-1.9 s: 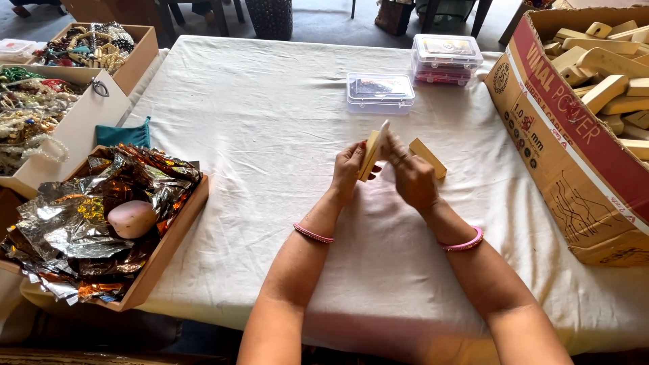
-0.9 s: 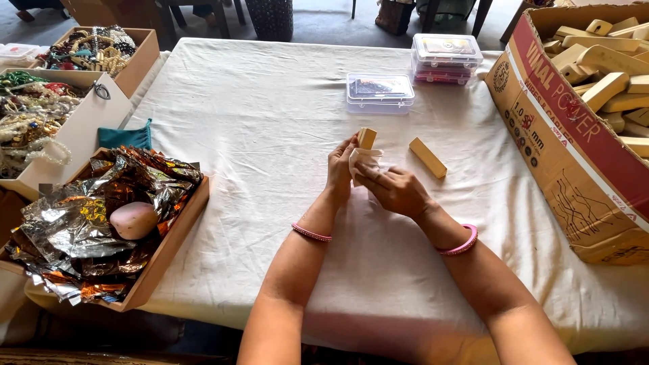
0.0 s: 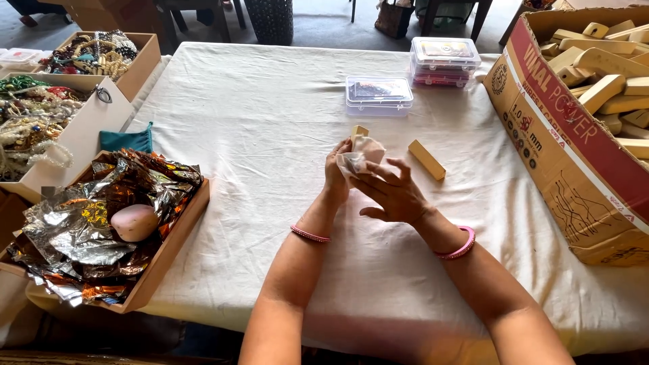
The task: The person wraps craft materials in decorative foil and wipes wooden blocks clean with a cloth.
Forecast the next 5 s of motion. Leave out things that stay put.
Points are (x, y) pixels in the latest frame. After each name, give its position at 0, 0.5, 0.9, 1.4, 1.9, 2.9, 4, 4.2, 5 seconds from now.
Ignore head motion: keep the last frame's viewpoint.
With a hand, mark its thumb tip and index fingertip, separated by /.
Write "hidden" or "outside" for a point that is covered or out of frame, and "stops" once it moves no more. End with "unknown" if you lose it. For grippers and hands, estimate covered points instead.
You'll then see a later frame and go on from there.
grooved wooden block: (360, 134) (363, 138) (369, 140) (377, 153) (365, 150) (362, 167) (354, 143) (361, 162) (356, 171)
small white cloth: (362, 157) (358, 158) (362, 161) (397, 132) (383, 138) (382, 138) (355, 163) (378, 139) (373, 143)
left hand: (349, 146)/(358, 138) (345, 145)/(355, 134) (342, 139)/(366, 141) (381, 162)/(378, 141) (372, 156)/(372, 138) (360, 148)/(367, 142) (346, 145)/(350, 132) (354, 148)/(362, 136) (345, 141)/(363, 135)
right hand: (358, 208)/(353, 174) (354, 216)/(348, 183) (355, 214)/(346, 182) (387, 161)/(395, 134) (382, 170)/(384, 144) (363, 182)/(363, 157) (358, 203)/(354, 175) (365, 182)/(368, 152) (357, 189)/(355, 163)

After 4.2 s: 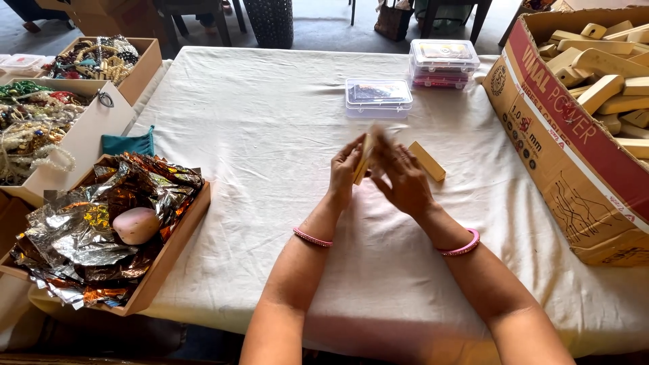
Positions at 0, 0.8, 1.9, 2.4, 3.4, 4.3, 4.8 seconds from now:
small white cloth: (379, 139) (374, 143) (395, 131) (372, 143) (402, 139) (377, 149) (374, 147)
left hand: (355, 148)/(363, 136) (346, 141)/(364, 135) (371, 155)/(367, 137) (358, 149)/(366, 135) (350, 145)/(352, 132) (362, 156)/(370, 137) (354, 151)/(366, 142)
right hand: (366, 182)/(369, 152) (358, 189)/(356, 163) (380, 169)/(391, 140) (365, 186)/(373, 150) (385, 165)/(391, 142) (385, 168)/(380, 152) (367, 180)/(367, 152)

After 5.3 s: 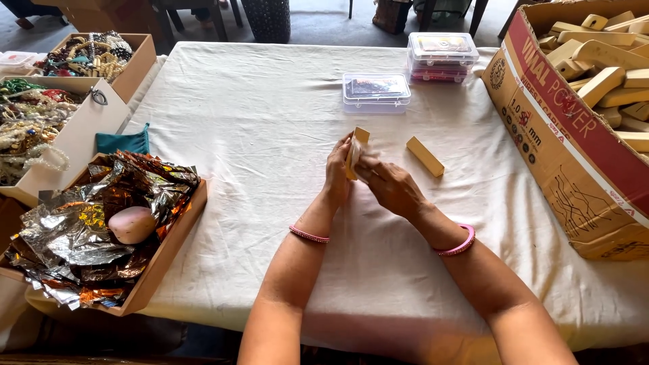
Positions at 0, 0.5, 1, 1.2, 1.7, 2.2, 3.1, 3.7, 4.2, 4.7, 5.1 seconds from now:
grooved wooden block: (357, 148) (369, 151) (373, 154) (369, 164) (368, 164) (359, 170) (360, 168) (362, 154) (354, 167) (350, 147) (364, 171)
small white cloth: (358, 155) (359, 171) (361, 172) (389, 147) (388, 145) (374, 141) (380, 138) (371, 152) (363, 146) (359, 149) (379, 139)
left hand: (345, 142)/(357, 132) (357, 144)/(368, 136) (361, 149)/(374, 141) (366, 151)/(377, 144) (360, 148)/(375, 144) (352, 143)/(370, 143) (351, 139)/(372, 144) (359, 147)/(369, 142) (350, 144)/(362, 138) (341, 139)/(358, 131) (353, 144)/(372, 142)
right hand: (365, 180)/(356, 161) (362, 179)/(360, 173) (360, 182)/(366, 178) (377, 158)/(386, 154) (374, 162)/(380, 154) (382, 166)/(369, 157) (377, 166)/(366, 156) (369, 173)/(359, 168) (371, 171)/(356, 165) (355, 188)/(351, 170) (368, 167)/(365, 149)

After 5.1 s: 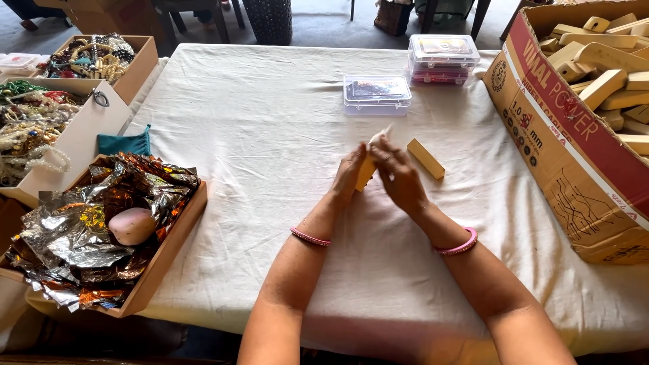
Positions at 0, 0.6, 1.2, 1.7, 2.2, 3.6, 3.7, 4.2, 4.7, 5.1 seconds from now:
grooved wooden block: (366, 170) (359, 168) (353, 145) (356, 141) (365, 143) (372, 155) (372, 157) (355, 147) (371, 156) (374, 152)
small white cloth: (381, 139) (377, 142) (360, 154) (361, 156) (365, 155) (387, 148) (387, 144) (361, 159) (363, 179) (377, 156)
left hand: (356, 144)/(375, 142) (362, 150)/(371, 137) (343, 137)/(364, 144) (352, 144)/(358, 132) (349, 138)/(364, 133) (381, 162)/(381, 144) (382, 163)/(382, 143) (341, 141)/(359, 131) (360, 144)/(370, 139) (368, 149)/(380, 147)
right hand: (371, 167)/(368, 149) (379, 167)/(370, 152) (366, 176)/(357, 171) (364, 175)/(359, 168) (358, 182)/(355, 169) (392, 151)/(389, 142) (391, 151)/(389, 141) (362, 185)/(349, 179) (366, 193)/(362, 189) (372, 168)/(371, 159)

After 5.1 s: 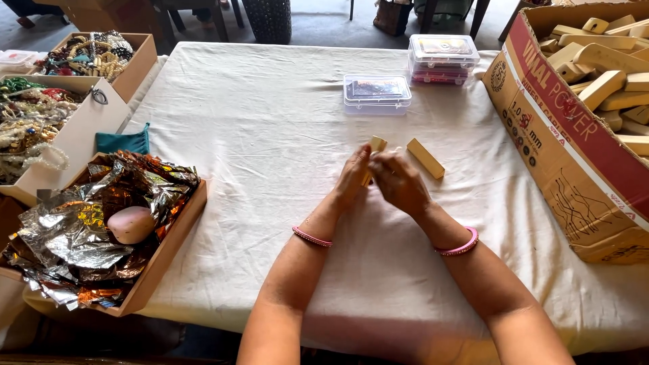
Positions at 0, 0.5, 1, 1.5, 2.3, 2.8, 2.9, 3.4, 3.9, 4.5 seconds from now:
grooved wooden block: (374, 152) (373, 151) (361, 153) (363, 154) (367, 168) (369, 169) (370, 165) (366, 165) (371, 160) (357, 160)
small white cloth: (377, 156) (364, 164) (372, 168) (372, 159) (384, 148) (384, 150) (371, 161) (382, 147) (380, 155) (364, 171)
left hand: (368, 149)/(380, 147) (356, 144)/(381, 157) (346, 142)/(371, 154) (352, 141)/(378, 153) (362, 152)/(374, 153) (368, 149)/(378, 144) (366, 149)/(376, 143) (367, 148)/(377, 143) (369, 147)/(380, 160) (350, 141)/(361, 138)
right hand: (372, 168)/(372, 159) (371, 173)/(364, 163) (357, 188)/(353, 185) (366, 175)/(355, 167) (373, 163)/(372, 157) (384, 161)/(382, 154) (379, 164)/(377, 159) (382, 160)/(381, 151) (376, 164)/(378, 162) (365, 179)/(365, 176)

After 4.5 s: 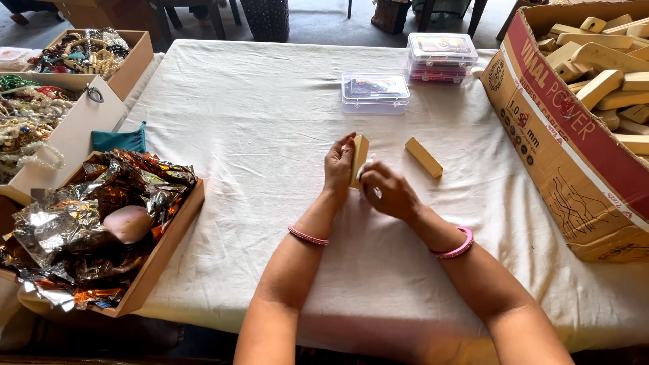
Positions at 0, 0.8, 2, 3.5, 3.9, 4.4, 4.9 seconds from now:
grooved wooden block: (358, 160) (369, 148) (337, 167) stops
light wooden block: (424, 157) (424, 157) (377, 155) (374, 156) (366, 138) (362, 148) (363, 122)
small white cloth: (365, 171) (396, 141) hidden (395, 157) (377, 143) (385, 139) (376, 146)
left hand: (351, 141)/(361, 138) (377, 153)/(370, 143) (379, 161)/(364, 145) (374, 152)/(375, 145) (338, 142)/(364, 134) (352, 140)/(378, 141) (348, 138)/(371, 135)
right hand: (366, 180)/(365, 176) (391, 151)/(393, 147) (381, 168)/(387, 150) (402, 154)/(404, 141) (360, 178)/(355, 155) (368, 169)/(368, 144) (368, 174)/(361, 163)

